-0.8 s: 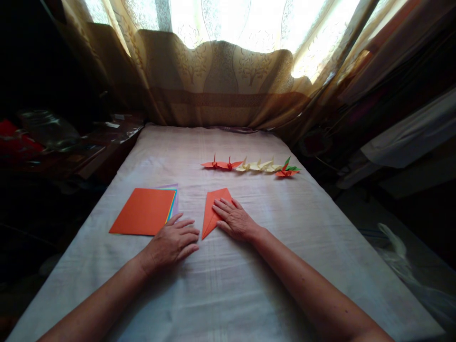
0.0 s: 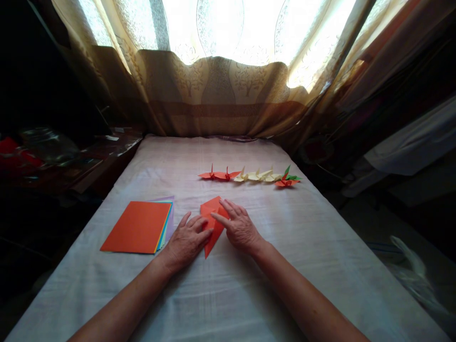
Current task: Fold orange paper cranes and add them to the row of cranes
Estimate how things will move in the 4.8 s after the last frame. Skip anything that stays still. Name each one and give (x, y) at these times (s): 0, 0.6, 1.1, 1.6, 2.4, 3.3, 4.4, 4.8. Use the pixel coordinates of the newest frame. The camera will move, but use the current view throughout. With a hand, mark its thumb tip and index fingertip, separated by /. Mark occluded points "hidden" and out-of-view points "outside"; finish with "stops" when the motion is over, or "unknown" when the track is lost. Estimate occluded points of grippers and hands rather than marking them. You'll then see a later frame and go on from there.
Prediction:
left hand: (206, 238)/(211, 234) (202, 232)/(200, 230) (206, 244)/(211, 235) (211, 238)/(210, 241) (224, 249)/(228, 236) stops
right hand: (228, 224)/(214, 215) (238, 227)/(235, 228) (238, 232)/(232, 230) (239, 231)/(236, 231) (241, 228)/(241, 232) (242, 229)/(242, 232) (232, 243)/(227, 230) (233, 248)/(229, 230)

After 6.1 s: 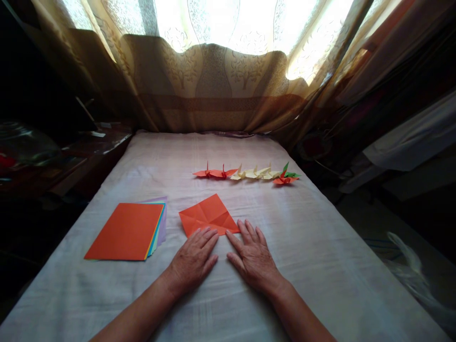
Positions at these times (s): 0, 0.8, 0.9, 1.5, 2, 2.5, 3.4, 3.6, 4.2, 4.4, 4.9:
partly folded orange origami paper: (209, 218) (210, 219) (209, 218) (209, 216) (210, 216) (209, 216) (210, 218) (219, 215) (223, 222) (225, 230) (223, 224)
left hand: (214, 255)/(218, 236) (200, 243)/(202, 229) (217, 254)/(217, 234) (223, 264)/(222, 234) (222, 265)/(223, 233) (215, 270)/(217, 235) (210, 249)/(212, 232) (213, 245)/(213, 231) (201, 240)/(213, 237) (199, 244)/(212, 238) (203, 239)/(200, 244)
right hand: (227, 254)/(226, 232) (227, 253)/(226, 232) (227, 252)/(226, 232) (230, 253)/(226, 232) (229, 252)/(225, 231) (226, 251)/(224, 231) (237, 242)/(226, 234) (231, 248)/(217, 241) (234, 236)/(231, 241) (233, 249)/(229, 251) (233, 225)/(234, 230)

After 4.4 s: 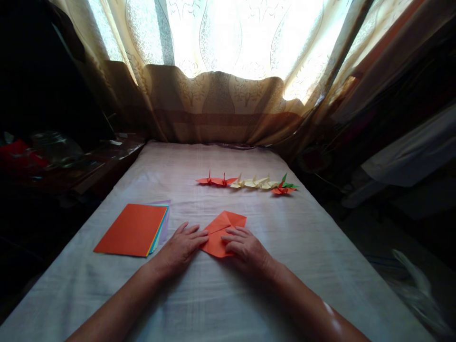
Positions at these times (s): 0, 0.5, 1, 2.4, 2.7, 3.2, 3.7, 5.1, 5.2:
left hand: (198, 245)/(210, 241) (201, 241)/(199, 245) (197, 239)/(203, 237) (228, 275)/(225, 244) (229, 275)/(225, 243) (230, 277)/(225, 243) (230, 277)/(226, 244) (197, 281)/(200, 249) (198, 279)/(200, 248)
right hand: (229, 253)/(226, 254) (231, 230)/(231, 235) (230, 229)/(231, 229) (231, 231)/(228, 227) (231, 231)/(228, 228) (231, 231)/(229, 228) (235, 229)/(231, 225) (213, 255)/(218, 230) (205, 259)/(208, 233)

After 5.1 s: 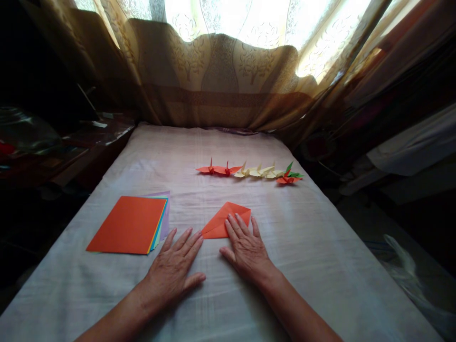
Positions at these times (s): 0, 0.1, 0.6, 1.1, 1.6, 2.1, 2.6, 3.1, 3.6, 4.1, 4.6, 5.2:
partly folded orange origami paper: (225, 222) (228, 218) (226, 222) (225, 223) (231, 218) (221, 212) (224, 212) (229, 216) (219, 216) (213, 225) (211, 224) (211, 216)
left hand: (203, 276)/(204, 242) (204, 275)/(204, 241) (199, 272)/(203, 242) (207, 250)/(204, 230) (219, 259)/(219, 230) (215, 238)/(211, 222) (205, 220)/(207, 213) (219, 218)/(225, 217) (204, 221)/(203, 210) (187, 228)/(197, 226) (200, 248)/(208, 242) (200, 230)/(201, 220)
right hand: (218, 248)/(222, 222) (210, 253)/(212, 226) (228, 245)/(227, 221) (230, 243)/(231, 220) (218, 240)/(215, 218) (238, 218)/(233, 211) (238, 224)/(231, 223) (242, 230)/(234, 234) (240, 238)/(235, 232) (236, 240)/(232, 230) (232, 238)/(228, 233) (238, 231)/(236, 232)

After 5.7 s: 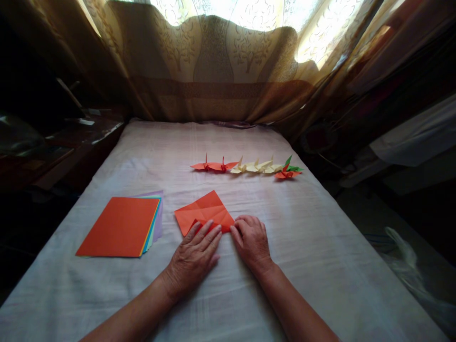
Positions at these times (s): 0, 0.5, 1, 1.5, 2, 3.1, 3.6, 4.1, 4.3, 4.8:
left hand: (215, 253)/(222, 234) (218, 260)/(222, 235) (217, 259)/(222, 234) (217, 258)/(221, 234) (218, 258)/(221, 233) (217, 258)/(221, 234) (221, 256)/(222, 233) (195, 267)/(203, 238) (183, 269)/(192, 240) (196, 246)/(198, 233)
right hand: (233, 226)/(233, 230) (239, 227)/(238, 230) (239, 226)/(238, 231) (247, 225)/(241, 224) (226, 244)/(220, 228) (237, 246)/(234, 227) (224, 252)/(225, 231) unknown

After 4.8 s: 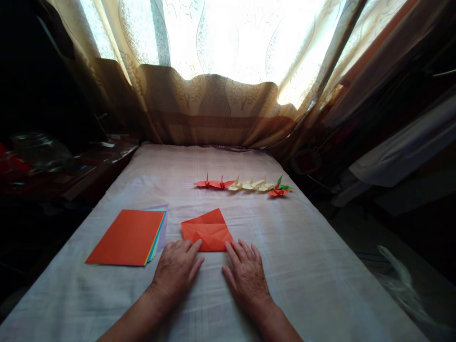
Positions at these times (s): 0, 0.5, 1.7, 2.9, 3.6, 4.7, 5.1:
left hand: (198, 256)/(200, 244) (213, 246)/(208, 233) (190, 240)/(198, 224) (214, 288)/(217, 257) stops
right hand: (226, 264)/(225, 245) (240, 246)/(227, 237) (227, 254)/(223, 253) (223, 240)/(222, 229) (223, 239)/(223, 229) (220, 240)/(222, 243) (230, 243)/(233, 243)

